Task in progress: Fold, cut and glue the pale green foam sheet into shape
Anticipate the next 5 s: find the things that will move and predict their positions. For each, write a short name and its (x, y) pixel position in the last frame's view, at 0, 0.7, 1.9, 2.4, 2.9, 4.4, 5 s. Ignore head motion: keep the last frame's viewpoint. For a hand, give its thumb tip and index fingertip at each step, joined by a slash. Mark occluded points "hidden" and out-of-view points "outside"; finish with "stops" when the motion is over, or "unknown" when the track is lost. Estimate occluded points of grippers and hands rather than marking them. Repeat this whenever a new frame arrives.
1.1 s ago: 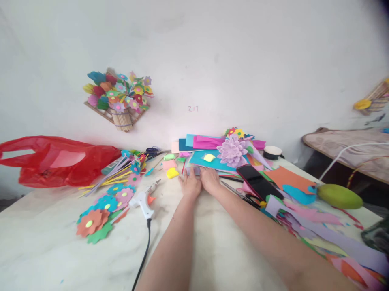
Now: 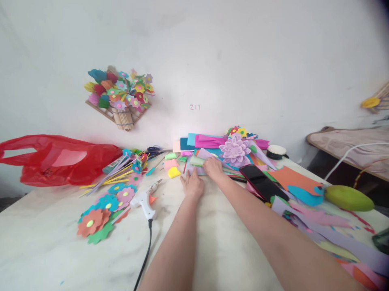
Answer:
right hand: (204, 164)/(205, 165) (203, 165)/(205, 166) (208, 166)/(206, 167) (205, 165)/(206, 167) (205, 164)/(206, 166) (195, 161)/(195, 162) (194, 161)/(195, 163)

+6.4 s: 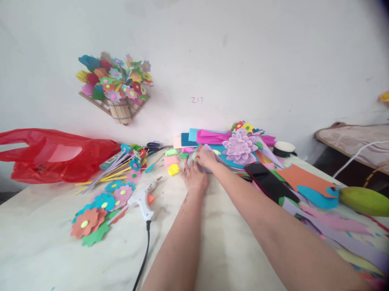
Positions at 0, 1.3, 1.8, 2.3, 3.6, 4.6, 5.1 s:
pale green foam sheet: (194, 157) (194, 159) (195, 159) hidden (201, 163) (199, 162) (197, 159)
left hand: (203, 172)/(196, 161) (203, 171)/(198, 163) (203, 170)/(198, 163) (202, 168)/(199, 167) (194, 165)/(197, 170) (193, 163)/(194, 170) (200, 164)/(200, 172)

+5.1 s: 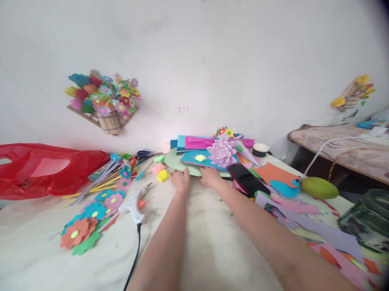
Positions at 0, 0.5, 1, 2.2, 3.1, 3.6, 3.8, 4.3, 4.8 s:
pale green foam sheet: (184, 164) (183, 162) hidden (198, 198) (193, 179) (189, 181) (189, 181) (182, 179) (181, 180)
stack of colored sheets with blue top: (204, 160) (206, 160) (205, 160) (215, 170) stops
left hand: (187, 168)/(187, 175) (183, 161)/(183, 162) unknown
right hand: (197, 178)/(199, 168) (204, 164)/(201, 161) (198, 167)/(200, 170) (212, 183)/(210, 183) (213, 175)/(209, 174) (212, 184)/(207, 174) (211, 184)/(207, 175) (208, 179)/(206, 176) (208, 181)/(203, 183)

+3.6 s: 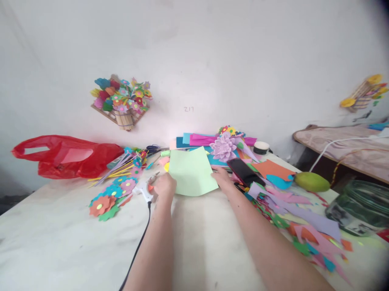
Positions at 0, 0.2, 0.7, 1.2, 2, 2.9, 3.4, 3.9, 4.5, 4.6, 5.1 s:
left hand: (170, 182)/(170, 180) (177, 172)/(171, 165) (211, 191)/(209, 174) (209, 186)/(205, 171) (204, 177)/(207, 172) stops
right hand: (212, 175)/(208, 167) (212, 176)/(209, 168) (209, 170)/(207, 168) (208, 170)/(203, 173) (208, 175)/(204, 175) stops

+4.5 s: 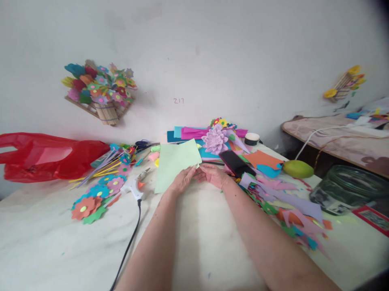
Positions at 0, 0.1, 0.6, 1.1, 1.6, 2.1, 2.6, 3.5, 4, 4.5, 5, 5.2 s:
pale green foam sheet: (176, 163) (176, 163) (176, 164) (176, 163) (177, 163) (174, 156) (176, 151) (168, 142) (184, 156) (187, 161) stops
pale green foam sheet: hidden hidden hidden hidden hidden (194, 169) (192, 166) (198, 145) (201, 134) stops
left hand: (196, 168)/(201, 168) (196, 168)/(201, 168) (196, 168)/(201, 168) (196, 169)/(201, 168) (200, 173)/(200, 165) (181, 159)/(181, 164) (170, 159)/(172, 162) (157, 151)/(160, 156) (200, 169)/(198, 170) (205, 181)/(201, 182) (200, 178)/(197, 179) (199, 182)/(197, 180)
right hand: (201, 169)/(197, 169) (202, 169)/(197, 169) (201, 168)/(197, 169) (201, 169)/(197, 169) (200, 170)/(198, 170) (201, 169)/(200, 169) (195, 159)/(199, 162) unknown

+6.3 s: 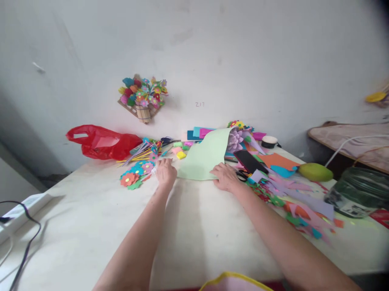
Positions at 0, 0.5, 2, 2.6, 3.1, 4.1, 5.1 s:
white hot glue gun: (157, 167) (160, 167) (165, 161) (165, 160) (152, 171) stops
left hand: (171, 167)/(173, 161) (145, 172)/(147, 165) (146, 169)/(143, 162) (148, 171)/(152, 166) (132, 153)/(131, 148) (172, 153)/(175, 148) (190, 173)/(192, 173)
right hand: (214, 180)/(211, 175) (177, 178)/(179, 171) (169, 171)/(172, 171) (170, 170)/(173, 171) (159, 179)/(161, 176) (174, 180)/(174, 177) (214, 173)/(210, 169)

